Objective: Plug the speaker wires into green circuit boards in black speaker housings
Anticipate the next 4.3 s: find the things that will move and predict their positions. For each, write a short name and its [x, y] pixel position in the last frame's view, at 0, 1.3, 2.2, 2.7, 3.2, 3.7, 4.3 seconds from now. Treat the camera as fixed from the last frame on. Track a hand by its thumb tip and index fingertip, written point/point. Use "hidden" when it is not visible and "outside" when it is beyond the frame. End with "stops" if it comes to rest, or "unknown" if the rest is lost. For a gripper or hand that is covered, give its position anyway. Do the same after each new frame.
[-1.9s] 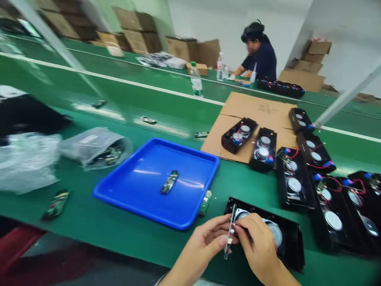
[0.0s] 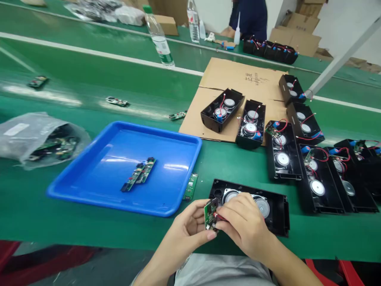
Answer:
green circuit board: [211, 214] [229, 214] [229, 209] [217, 208] [231, 212] [233, 212] [236, 213]
left hand: [219, 230]/[216, 212] [239, 227]/[237, 216] [232, 194]/[233, 209] [221, 211]/[223, 212] [237, 217]/[235, 207] [237, 214]/[236, 205] [236, 218]/[239, 207]
right hand: [224, 219]/[218, 218] [258, 205]/[250, 207] [246, 209]/[240, 216] [256, 205]/[250, 205] [255, 213]/[251, 216] [252, 209]/[246, 214] [250, 214]/[247, 217]

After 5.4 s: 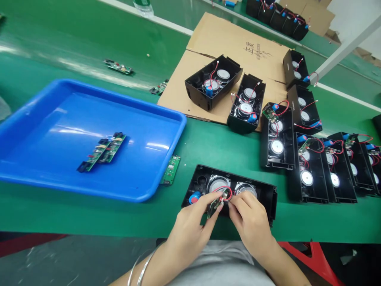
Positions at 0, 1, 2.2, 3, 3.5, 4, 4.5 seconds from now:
green circuit board: [217, 204] [217, 202] [216, 202] [215, 195] [217, 199] [220, 202] [219, 202]
left hand: [218, 204]/[223, 196] [218, 204]/[223, 194] [216, 204]/[222, 195] [218, 197]/[216, 189] [218, 202]/[219, 196] [223, 204]/[223, 199] [222, 203]/[225, 198]
right hand: [233, 202]/[226, 206] [233, 200]/[227, 202] [243, 194]/[237, 188] [244, 198]/[242, 198] [237, 199]/[230, 201] [237, 197]/[234, 203] [234, 196]/[229, 201]

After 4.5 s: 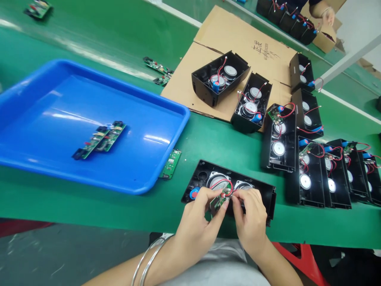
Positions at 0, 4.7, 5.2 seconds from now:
green circuit board: [163, 79] [153, 59] [79, 7]
green circuit board: [156, 66] [156, 66] outside
left hand: [223, 201]/[226, 196] [158, 66]/[156, 62] [108, 15]/[102, 14]

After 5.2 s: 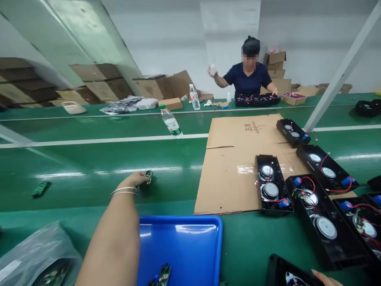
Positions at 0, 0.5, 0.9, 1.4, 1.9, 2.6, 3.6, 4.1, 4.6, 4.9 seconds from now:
green circuit board: [145, 180] [175, 272] outside stops
green circuit board: [149, 175] [192, 256] [190, 267] stops
green circuit board: hidden outside outside outside [191, 284] outside stops
left hand: [158, 171]/[154, 171] [186, 273]/[186, 264] outside/[196, 276] outside outside/[186, 280] outside outside outside outside outside

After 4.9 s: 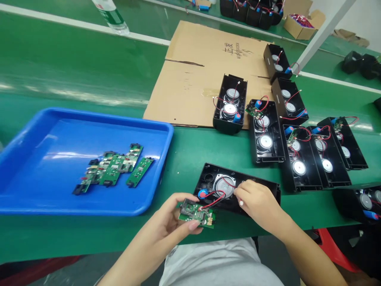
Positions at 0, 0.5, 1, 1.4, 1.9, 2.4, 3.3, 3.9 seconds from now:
green circuit board: [197, 214] [219, 193] [221, 194] [219, 193] [222, 196] [211, 208] [223, 195] [226, 193]
left hand: [203, 219]/[198, 204] [222, 199]/[222, 184] [219, 200]/[218, 175] [217, 197]/[218, 174] [215, 200]/[228, 186] [210, 212]/[217, 202] [223, 200]/[225, 188] [227, 197]/[230, 179]
right hand: [240, 193]/[236, 202] [237, 197]/[228, 198] [234, 196]/[231, 202] [232, 197]/[229, 204] [228, 198]/[228, 199] [231, 188]/[227, 188] [244, 196]/[239, 201] [242, 199]/[234, 206]

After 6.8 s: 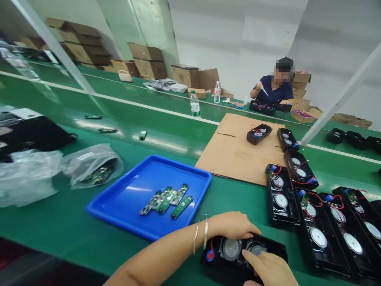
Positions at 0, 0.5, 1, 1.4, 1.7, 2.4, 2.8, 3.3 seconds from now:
green circuit board: [180, 194] [181, 191] [175, 195] [196, 221] [200, 231] [209, 229] [212, 226] [199, 226]
black speaker housing: [244, 254] [243, 250] [242, 246] stops
left hand: [252, 239]/[262, 239] [182, 192]/[185, 186] [182, 194]/[178, 196] [194, 217]/[198, 214] [201, 231]/[207, 218] [210, 232]/[212, 216] [205, 233]/[211, 223] [202, 235]/[203, 217]
right hand: [240, 285]/[239, 256] [234, 253]/[231, 244] [214, 226]/[212, 216] [217, 219]/[231, 202] [223, 219]/[223, 216] [217, 226]/[212, 236] [215, 230]/[210, 239] [236, 233]/[229, 226]

